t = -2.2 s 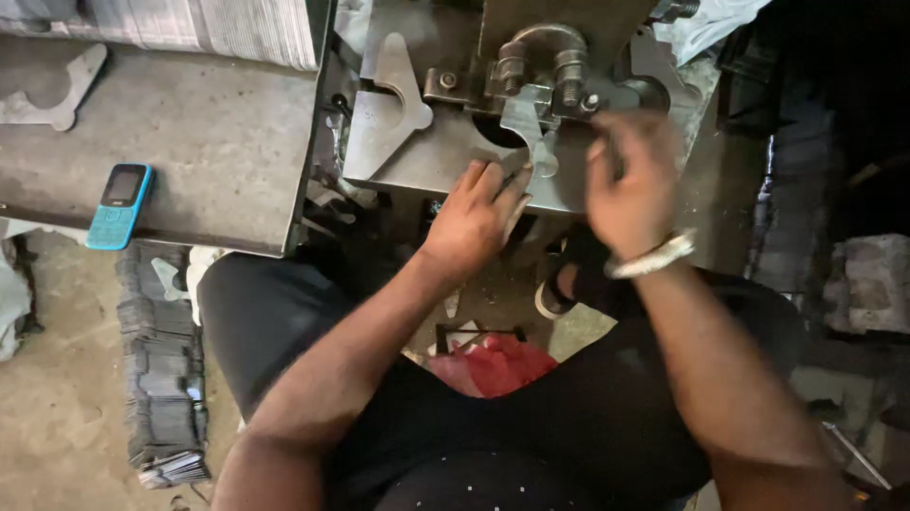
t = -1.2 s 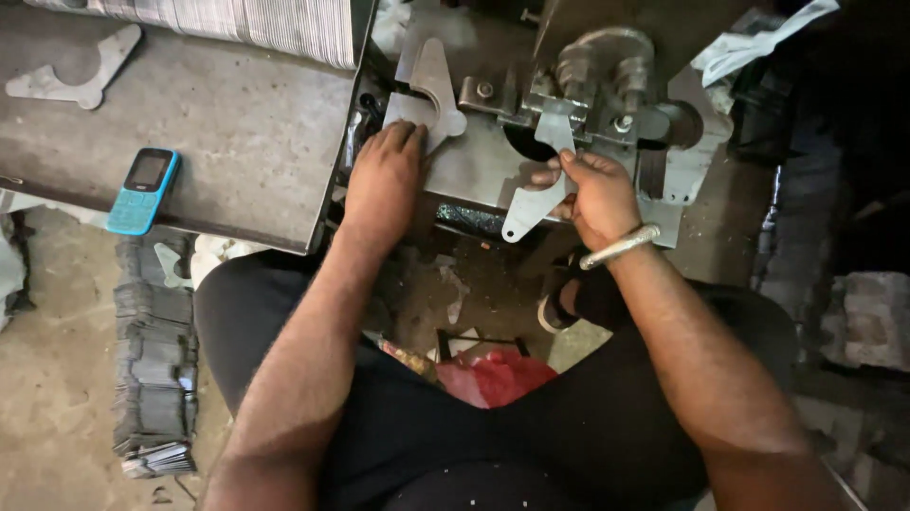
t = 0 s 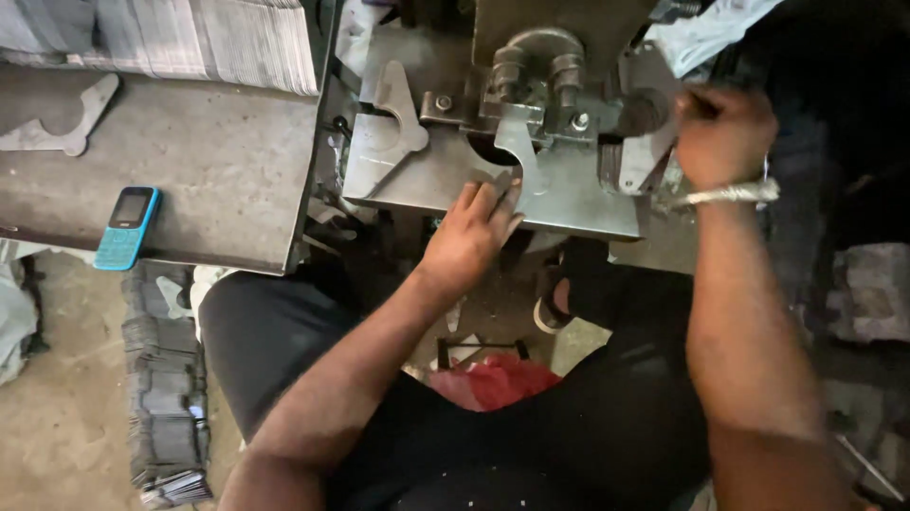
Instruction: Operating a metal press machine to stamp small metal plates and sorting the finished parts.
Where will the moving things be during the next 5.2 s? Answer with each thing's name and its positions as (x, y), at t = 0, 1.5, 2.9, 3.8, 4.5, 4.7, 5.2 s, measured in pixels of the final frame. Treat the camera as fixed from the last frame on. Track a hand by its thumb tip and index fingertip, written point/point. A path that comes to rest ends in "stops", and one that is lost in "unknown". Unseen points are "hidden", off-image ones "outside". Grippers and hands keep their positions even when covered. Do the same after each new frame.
notched flat metal plate: (522, 156) (518, 184) hidden hidden hidden hidden hidden
notched flat metal plate: (404, 125) (409, 125) (524, 161) (520, 182) (517, 181) (533, 191) (665, 118)
notched flat metal plate: hidden hidden (400, 125) (400, 125) (390, 118) (469, 172) (509, 160)
left hand: (517, 223)/(517, 179) (394, 179)/(392, 148) (519, 222)/(519, 185) (396, 176)/(377, 141) (400, 162)/(398, 136) (456, 216)/(459, 187) (507, 219)/(508, 185)
right hand: (685, 102)/(689, 92) (533, 156)/(523, 171) (688, 102)/(696, 85) (527, 156)/(517, 170) (525, 163)/(515, 166) (547, 177)/(540, 177) (685, 101)/(686, 99)

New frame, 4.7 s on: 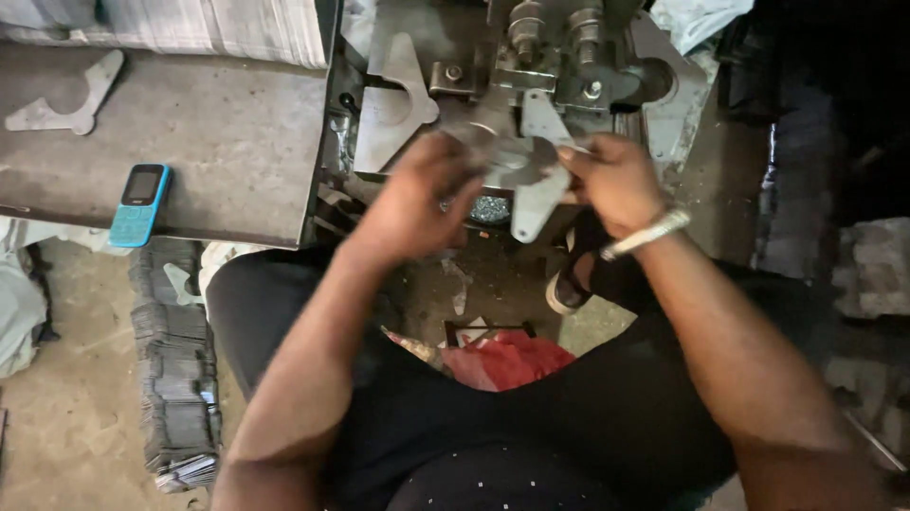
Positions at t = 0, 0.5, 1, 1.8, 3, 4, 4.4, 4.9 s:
notched flat metal plate: (552, 166) (687, 92) hidden hidden hidden hidden hidden hidden
notched flat metal plate: (493, 141) (530, 132) (541, 132) (531, 159) (685, 111) hidden hidden hidden
stack of punched metal plates: (668, 106) (668, 106) (668, 106) (668, 106) (668, 106) (632, 121) (633, 127) (633, 140)
left hand: (479, 186)/(483, 156) (526, 193)/(528, 158) (529, 195)/(532, 157) (401, 128)/(406, 113) (564, 241)/(561, 238) (676, 149)/(670, 62) (646, 169)/(678, 85) (665, 174)/(681, 95)
right hand: (566, 151)/(559, 151) (709, 74)/(710, 72) (668, 109)/(671, 94) (544, 133)/(534, 146) (719, 90)/(725, 82) (678, 90)/(641, 106) (684, 87)/(627, 122) (695, 99)/(648, 136)

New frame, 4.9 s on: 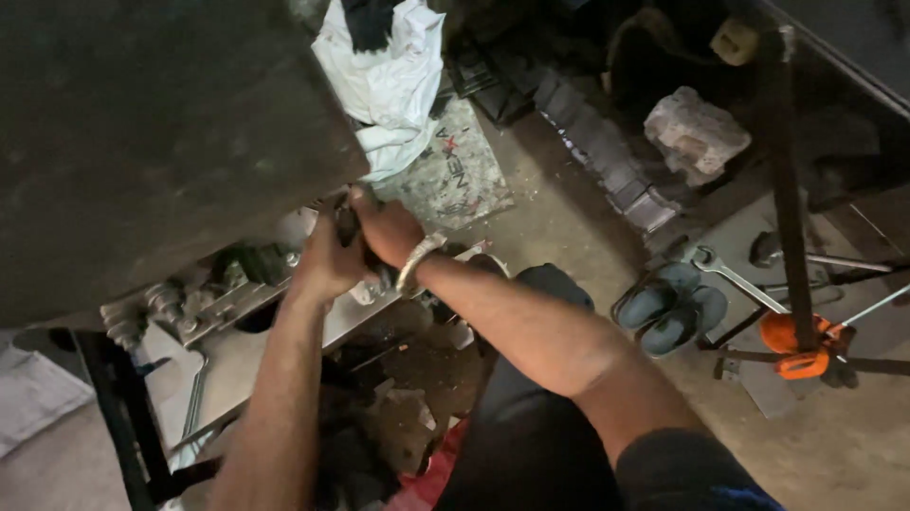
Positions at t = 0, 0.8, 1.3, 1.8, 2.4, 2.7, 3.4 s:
stack of punched metal plates: (350, 244) (316, 264) (315, 255) (313, 256) (312, 244) (306, 246) (348, 240)
left hand: (381, 258)/(343, 196) (296, 258)/(300, 236) (292, 256)/(294, 234) (297, 247)/(295, 229) (295, 244)/(302, 216) (295, 275)/(268, 249) (362, 438)/(374, 412)
right hand: (353, 192)/(367, 224) (312, 271)/(299, 226) (310, 256)/(308, 224) (311, 265)/(305, 226) (293, 259)/(328, 220) (292, 262)/(338, 219) (326, 246)/(363, 208)

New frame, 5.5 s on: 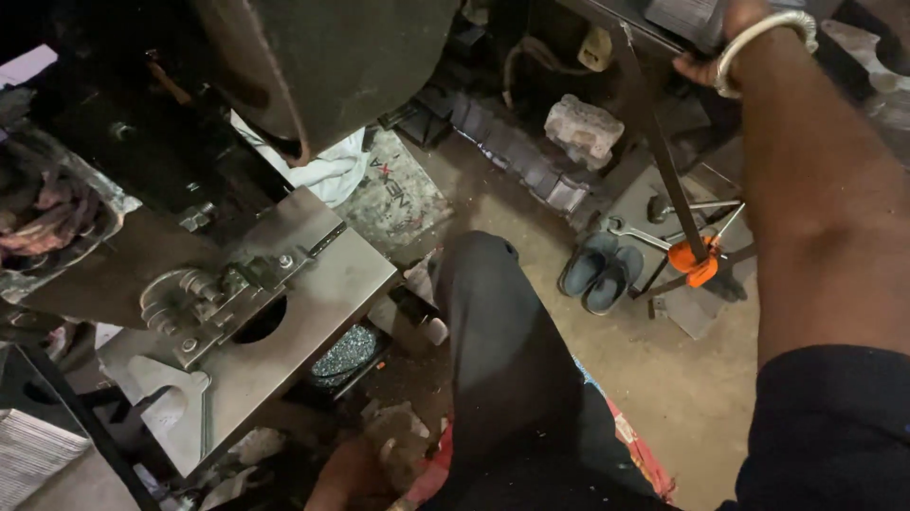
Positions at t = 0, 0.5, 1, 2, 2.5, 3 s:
right hand: outside/(740, 40) (675, 29)/(716, 23) (464, 194)/(493, 180) (298, 400)/(308, 382) (334, 380)/(341, 362) (304, 400)/(314, 380)

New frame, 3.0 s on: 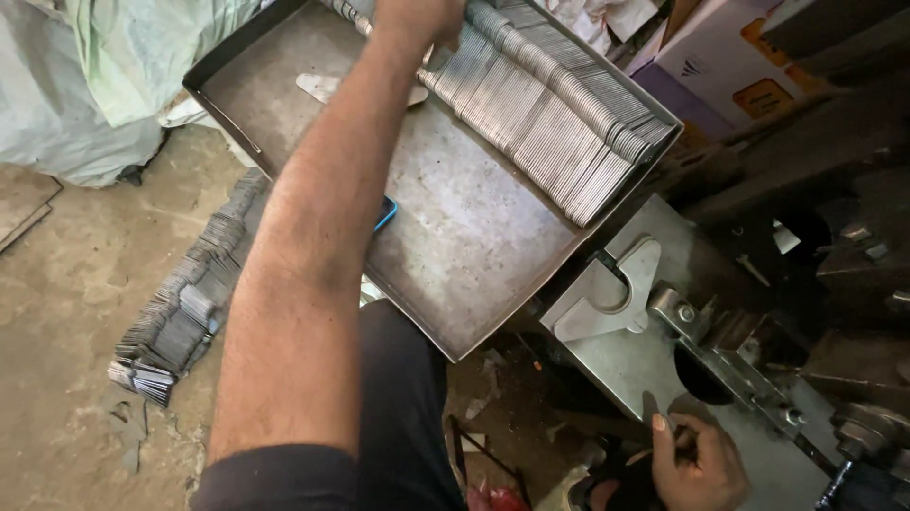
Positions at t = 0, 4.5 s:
right hand: (660, 414)/(679, 424) (651, 393)/(667, 403)

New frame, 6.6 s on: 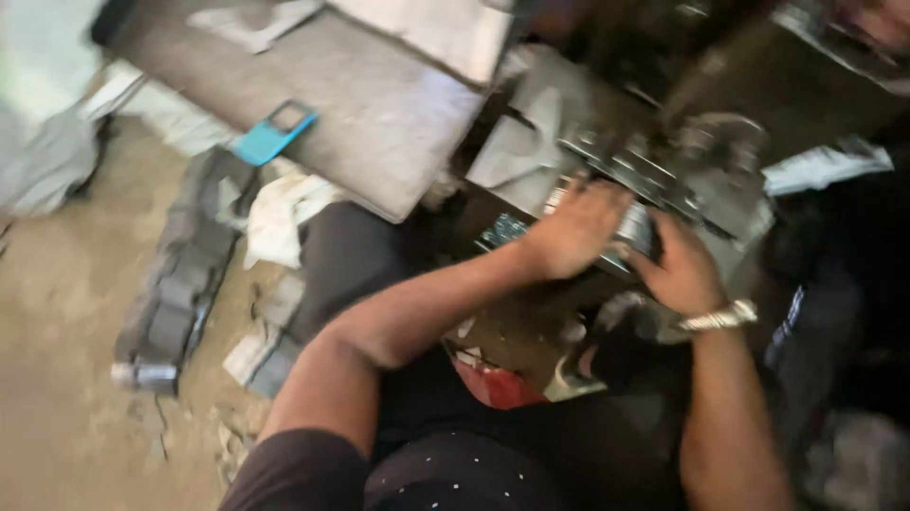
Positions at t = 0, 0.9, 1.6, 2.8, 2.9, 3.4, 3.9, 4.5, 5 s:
stack of blank metal plates: (614, 224) (588, 207) (544, 221) (575, 218) (574, 224) (568, 231) (563, 233) (565, 234) (509, 164)
notched flat metal plate: hidden hidden hidden hidden hidden (589, 238) (635, 246) stops
left hand: (621, 251)/(624, 190) (622, 242)/(600, 187) (538, 197)/(551, 183) (555, 211)/(569, 200) (565, 215)/(578, 205) (579, 231)/(589, 214) (574, 229)/(584, 215) (561, 216)/(576, 205) (556, 188)/(554, 162)
right hand: (621, 252)/(648, 207) (588, 253)/(620, 228) (572, 276)/(601, 235) (547, 284)/(581, 254) (553, 282)/(580, 255) (568, 294)/(574, 266) (620, 290)/(610, 275) stops

